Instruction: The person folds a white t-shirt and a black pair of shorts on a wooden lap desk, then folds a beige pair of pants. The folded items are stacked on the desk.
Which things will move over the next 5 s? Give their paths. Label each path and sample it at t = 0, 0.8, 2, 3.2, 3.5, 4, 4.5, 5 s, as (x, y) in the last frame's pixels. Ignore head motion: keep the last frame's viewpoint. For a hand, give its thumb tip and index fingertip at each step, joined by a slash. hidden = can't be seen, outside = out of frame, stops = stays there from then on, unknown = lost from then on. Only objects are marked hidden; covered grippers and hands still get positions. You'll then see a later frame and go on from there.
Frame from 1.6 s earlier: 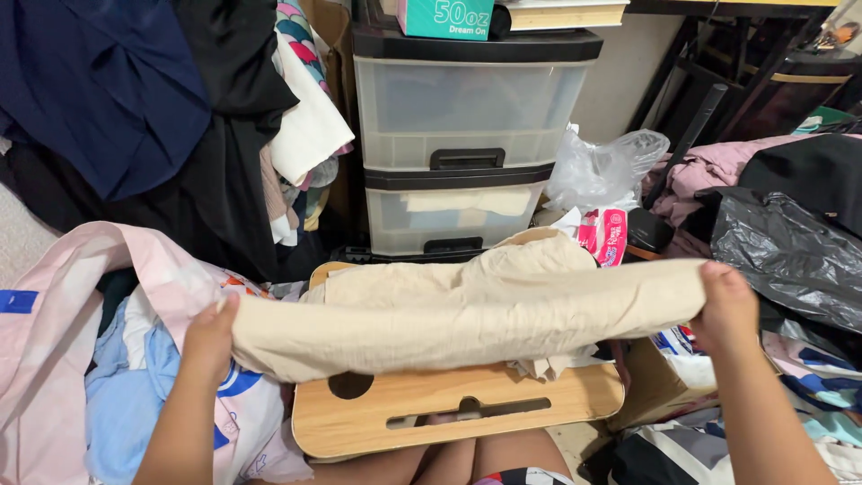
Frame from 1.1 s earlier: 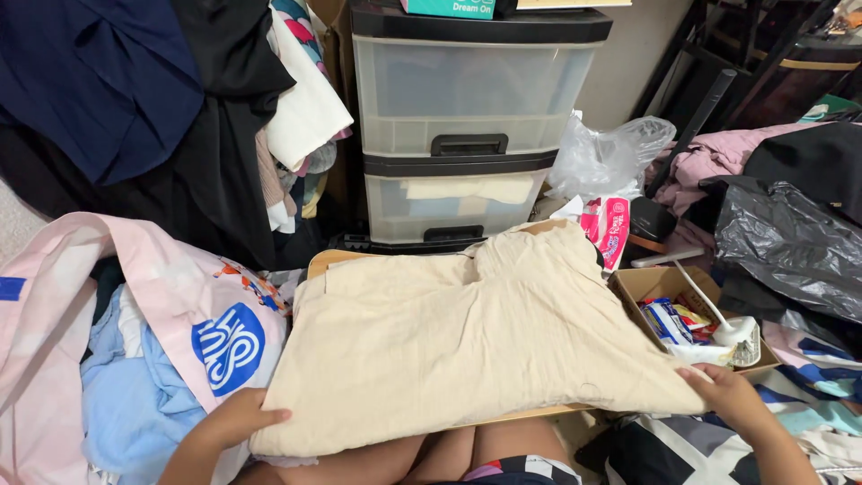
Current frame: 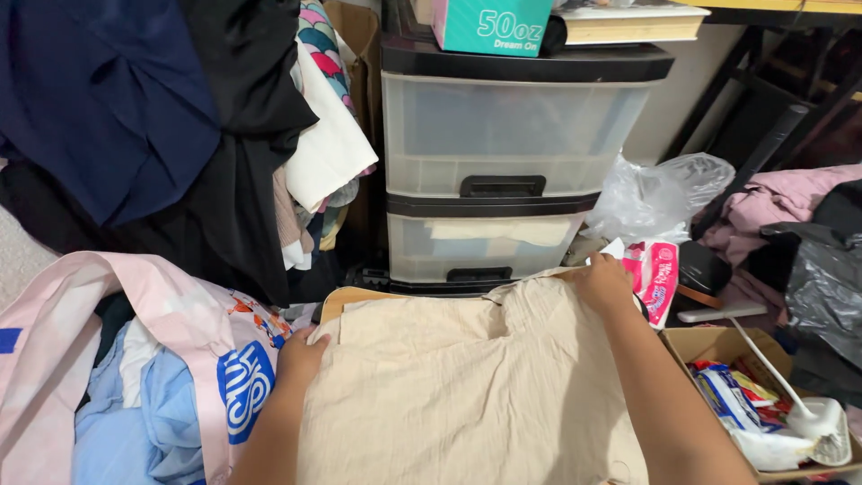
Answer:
beige garment with maroon trim: (465, 384) (474, 380) (490, 398) (481, 402) (486, 391) (481, 400) (498, 383) (472, 407)
left hand: (326, 335)/(313, 328) (419, 356)/(423, 339) (392, 407)/(394, 404) (354, 403)/(316, 375) (349, 400)/(311, 376) (319, 385)/(313, 384) (322, 415)/(323, 412) (257, 414)/(283, 394)
right hand: (572, 275)/(590, 255) (566, 276)/(579, 278) (615, 367)/(622, 363) (592, 312)/(602, 295) (601, 304)/(621, 301) (521, 317)/(532, 292) (426, 406)/(420, 394) (399, 397)/(385, 398)

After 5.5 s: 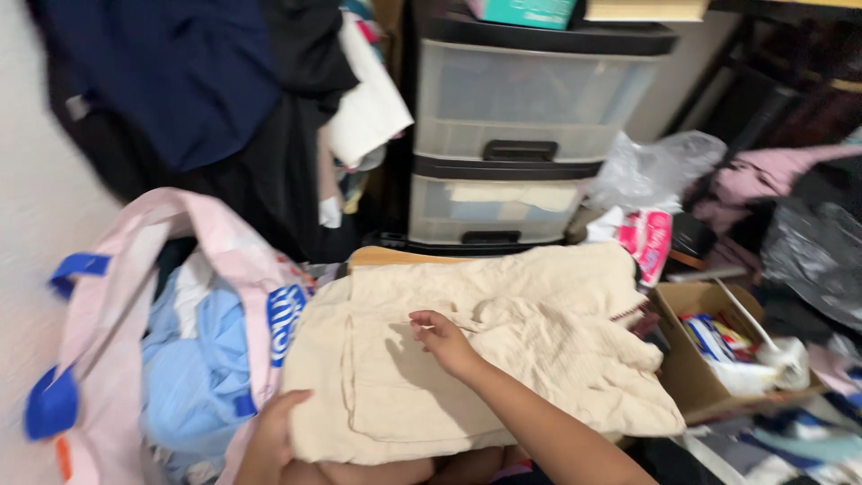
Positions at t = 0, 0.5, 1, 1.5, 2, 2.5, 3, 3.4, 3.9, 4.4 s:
beige garment with maroon trim: (485, 348) (416, 352) (435, 359) (433, 353) (443, 360) (438, 344) (433, 350) (449, 343) (459, 328) (449, 323)
left hand: (307, 392)/(319, 382) (202, 378)/(238, 364) (252, 381)/(223, 364) (348, 398)/(292, 376) (279, 363)/(284, 364) (198, 222)/(208, 209) (280, 419)/(266, 432) (330, 328)/(313, 298) (287, 269)/(282, 264) (359, 286)/(350, 257)
right hand: (416, 330)/(412, 319) (457, 389)/(448, 365) (533, 375)/(544, 334) (574, 453)/(558, 438) (592, 346)/(593, 339) (564, 298)/(565, 279) (606, 240)/(596, 232) (630, 280)/(596, 270) (640, 240)/(623, 233) (586, 243)/(584, 241)

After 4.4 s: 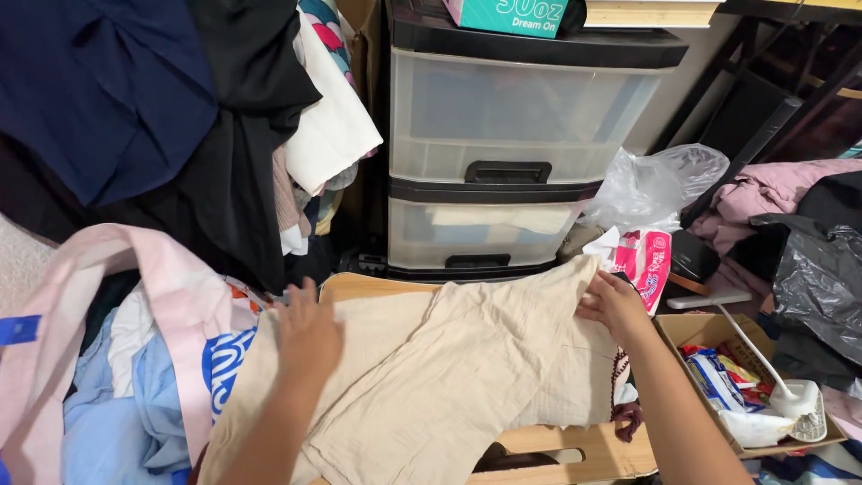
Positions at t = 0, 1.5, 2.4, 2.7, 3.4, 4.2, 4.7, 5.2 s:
beige garment with maroon trim: (438, 370) (443, 375) (457, 385) (484, 377) (481, 361) (501, 335) (521, 354) (513, 360)
left hand: (336, 326)/(327, 293) (268, 293)/(275, 283) (299, 429)/(272, 395) (252, 419)/(230, 415) (321, 340)/(285, 316) (255, 294)/(265, 280) (276, 295)/(288, 308) (321, 355)/(285, 315)
right hand: (596, 281)/(592, 276) (617, 303)/(623, 290) (602, 366)/(587, 335) (743, 294)/(712, 275) (730, 199)/(707, 191) (758, 227)/(734, 233) (786, 332)/(749, 361) (740, 341)/(719, 377)

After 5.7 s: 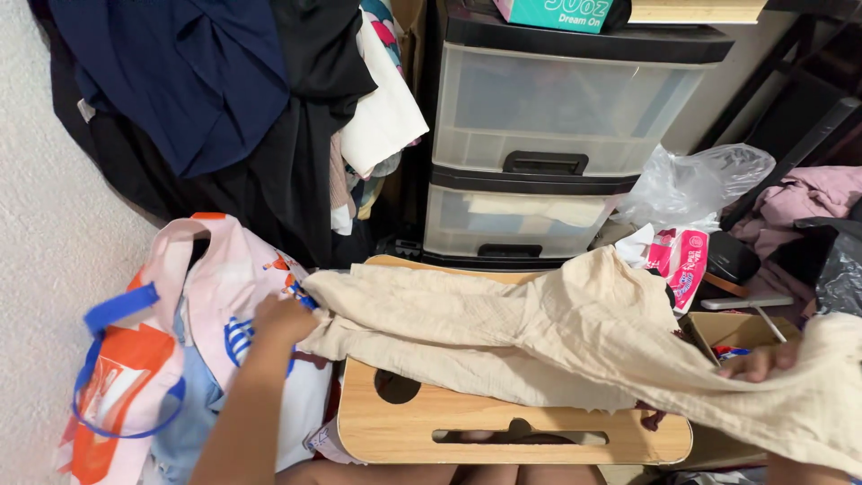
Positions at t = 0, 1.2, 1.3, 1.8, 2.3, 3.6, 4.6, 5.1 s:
beige garment with maroon trim: (539, 337) (507, 341) (502, 342) (515, 339) (499, 350) (507, 330) (525, 336) (510, 328)
pink tote bag of clothes: (195, 350) (222, 315) stops
left hand: (315, 308)/(302, 297) (335, 307)/(300, 304) (326, 310)/(310, 308) (344, 280)/(313, 250) (482, 412)/(497, 397) (320, 308)/(311, 304) outside (419, 305)/(414, 296)
right hand: (683, 348)/(697, 355) (617, 363)/(636, 346) (607, 339)/(625, 324) (587, 315)/(594, 300) (570, 353)/(557, 344) (668, 302)/(671, 299) (613, 350)/(593, 347) (635, 351)/(611, 339)

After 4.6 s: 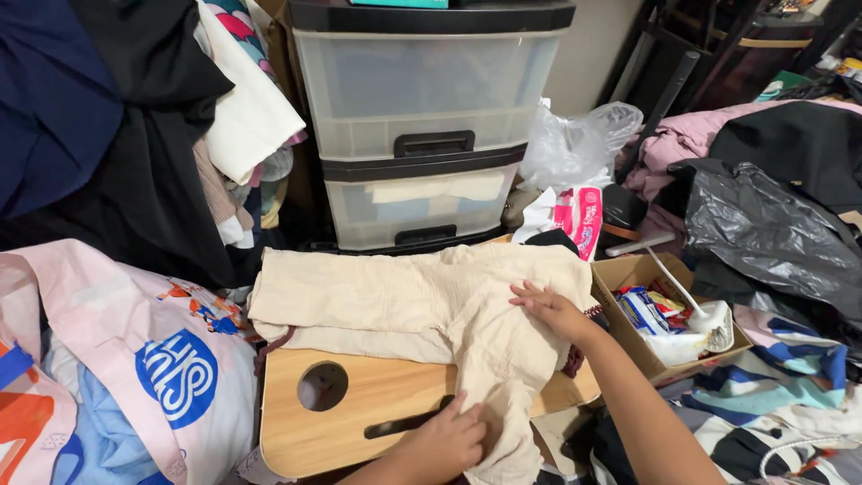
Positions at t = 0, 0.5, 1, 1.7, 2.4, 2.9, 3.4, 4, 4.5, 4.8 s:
beige garment with maroon trim: (444, 310) (430, 305) (427, 302) (425, 308) (424, 307) (421, 316) (361, 334) (368, 355) (366, 354) (361, 360)
left hand: (466, 458)/(477, 447) (335, 302)/(331, 295) (291, 268)/(309, 263) (278, 303)/(269, 291) (315, 297)/(262, 280) (287, 310)/(267, 299) (159, 324)/(148, 299) (220, 367)/(183, 345) (212, 360)/(202, 355) (197, 358)/(192, 358)
right hand: (526, 305)/(511, 306) (543, 302)/(524, 295) (558, 292)/(555, 297) (540, 265)/(548, 269) (490, 272)/(488, 256) (492, 281)/(493, 258) (457, 329)/(461, 297) (524, 272)/(593, 251) (519, 281)/(532, 266) (528, 294)/(540, 266)

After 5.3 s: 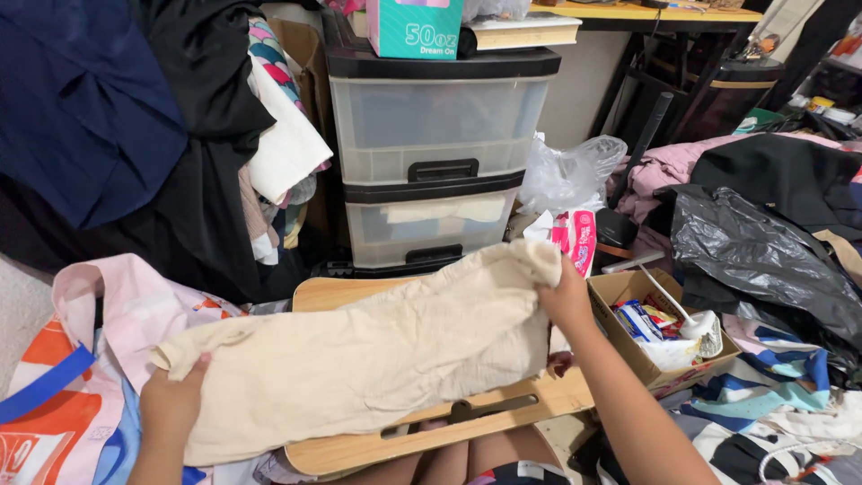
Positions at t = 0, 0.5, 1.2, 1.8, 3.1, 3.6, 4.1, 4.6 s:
beige garment with maroon trim: (370, 357) (377, 367) (395, 359) (394, 358) (433, 394) (400, 435) (414, 419) (401, 386)
left hand: (206, 358)/(186, 359) (305, 385)/(287, 345) (279, 372)/(242, 345) (283, 343)/(297, 313) (281, 447)/(287, 435) outside outside (210, 355)/(203, 345)
right hand: (537, 283)/(545, 262) (466, 389)/(450, 372) (560, 303)/(561, 298) (528, 306)/(539, 289) outside outside (643, 356)/(624, 346) (552, 319)/(543, 314)

